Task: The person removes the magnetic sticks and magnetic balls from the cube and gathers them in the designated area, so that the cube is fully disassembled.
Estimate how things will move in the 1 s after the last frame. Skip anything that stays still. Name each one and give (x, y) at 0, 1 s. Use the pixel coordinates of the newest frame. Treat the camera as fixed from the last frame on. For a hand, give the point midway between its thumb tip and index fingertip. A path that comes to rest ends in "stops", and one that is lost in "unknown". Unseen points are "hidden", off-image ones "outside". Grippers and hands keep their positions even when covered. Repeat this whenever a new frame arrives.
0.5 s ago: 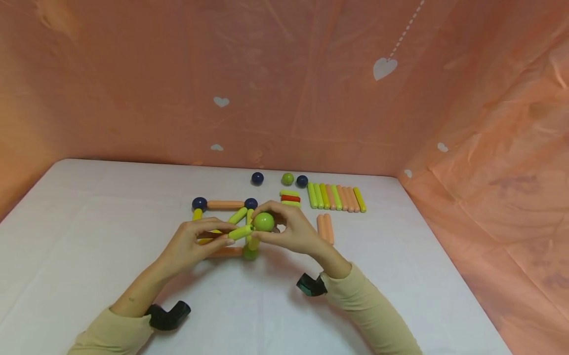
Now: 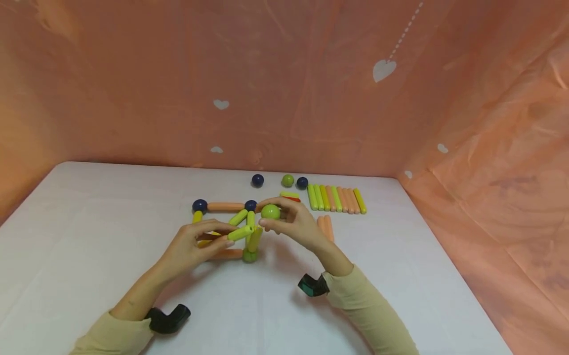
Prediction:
green magnetic ball: (271, 213) (272, 179)
right hand: (255, 215) (268, 177)

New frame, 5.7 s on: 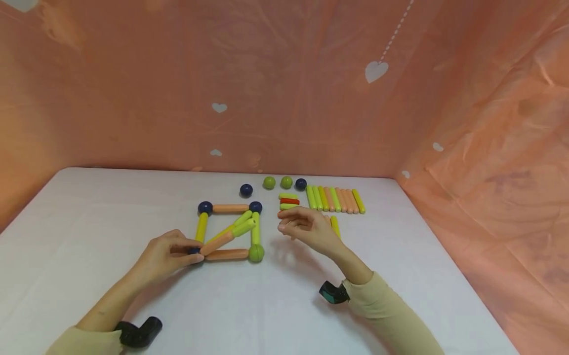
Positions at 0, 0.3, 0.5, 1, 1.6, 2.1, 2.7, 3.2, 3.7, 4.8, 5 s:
short lime magnetic stick: (244, 227) (244, 227) (244, 227) (253, 223) (286, 220) (282, 220) (287, 221) stops
long peach magnetic stick: (217, 243) (217, 242) (218, 243) (219, 243) (218, 243) (218, 243) (218, 243) (220, 244) (246, 241) (318, 217) (325, 216)
right hand: (276, 225) (258, 224) (249, 224) (256, 220) (286, 217) (281, 215) (238, 226) (231, 238) (257, 235) (324, 221) (333, 221)

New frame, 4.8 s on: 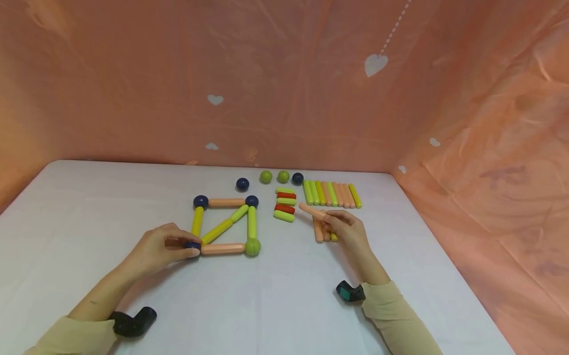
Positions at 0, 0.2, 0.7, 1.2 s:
long peach magnetic stick: (315, 212) (322, 211) (343, 217) (339, 229)
right hand: (321, 216) (330, 216) (350, 221) (345, 228)

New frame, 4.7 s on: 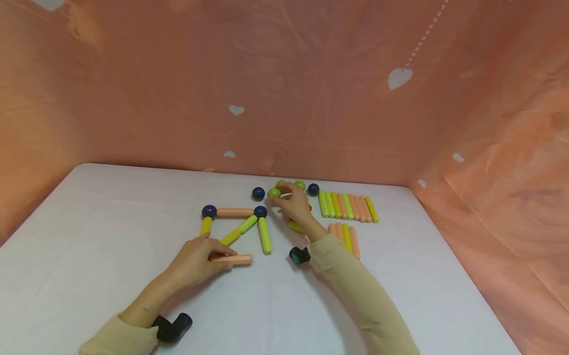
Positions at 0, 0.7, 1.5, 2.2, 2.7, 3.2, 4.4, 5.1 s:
long lime magnetic stick: (265, 235) (265, 235) (265, 236) (273, 235) (302, 236) (340, 228) (362, 242) (362, 243)
long peach magnetic stick: (232, 259) (233, 259) (232, 265) (246, 269) stops
dark blue magnetic ball: hidden hidden hidden (200, 263) (211, 264) stops
left hand: (231, 261) (230, 261) (228, 262) (206, 264) (216, 263) stops
right hand: (270, 193) (267, 192) (258, 225) (265, 224) (293, 223) (334, 218) (357, 227) (275, 241)

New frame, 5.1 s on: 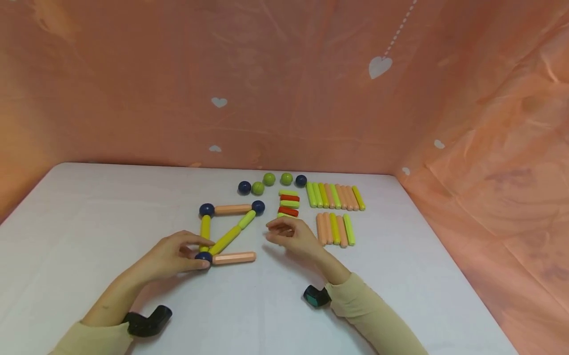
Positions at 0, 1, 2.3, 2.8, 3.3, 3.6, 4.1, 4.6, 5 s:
long peach magnetic stick: (234, 258) (234, 258) (326, 216) (352, 217) (355, 229) stops
dark blue magnetic ball: (204, 259) (204, 259) (205, 259) (204, 259) (204, 259) (206, 260) (216, 266) (216, 266) (222, 273)
long yellow magnetic stick: (226, 240) (226, 240) (226, 240) (226, 240) (226, 240) (226, 240) (226, 240) (235, 243) (235, 247)
left hand: (208, 257) (207, 257) (208, 257) (207, 257) (207, 257) (209, 259) (209, 234) (210, 226) (204, 236)
right hand: (264, 233) (238, 257) (324, 220) (350, 222) (355, 231) (351, 223) (292, 230) (250, 247) (226, 265)

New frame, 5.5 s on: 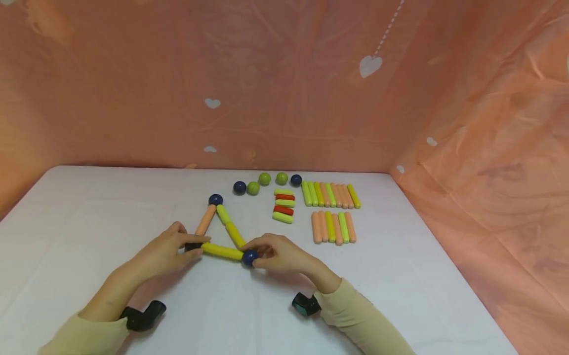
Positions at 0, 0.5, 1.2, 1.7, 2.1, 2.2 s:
dark blue magnetic ball: (251, 258) (262, 249) (265, 248) (264, 204) (257, 176) hidden
left hand: (203, 249) (211, 257) (211, 259) (206, 261) (205, 261) unknown
right hand: (244, 258) (250, 254) (253, 250) (256, 205) (252, 176) unknown

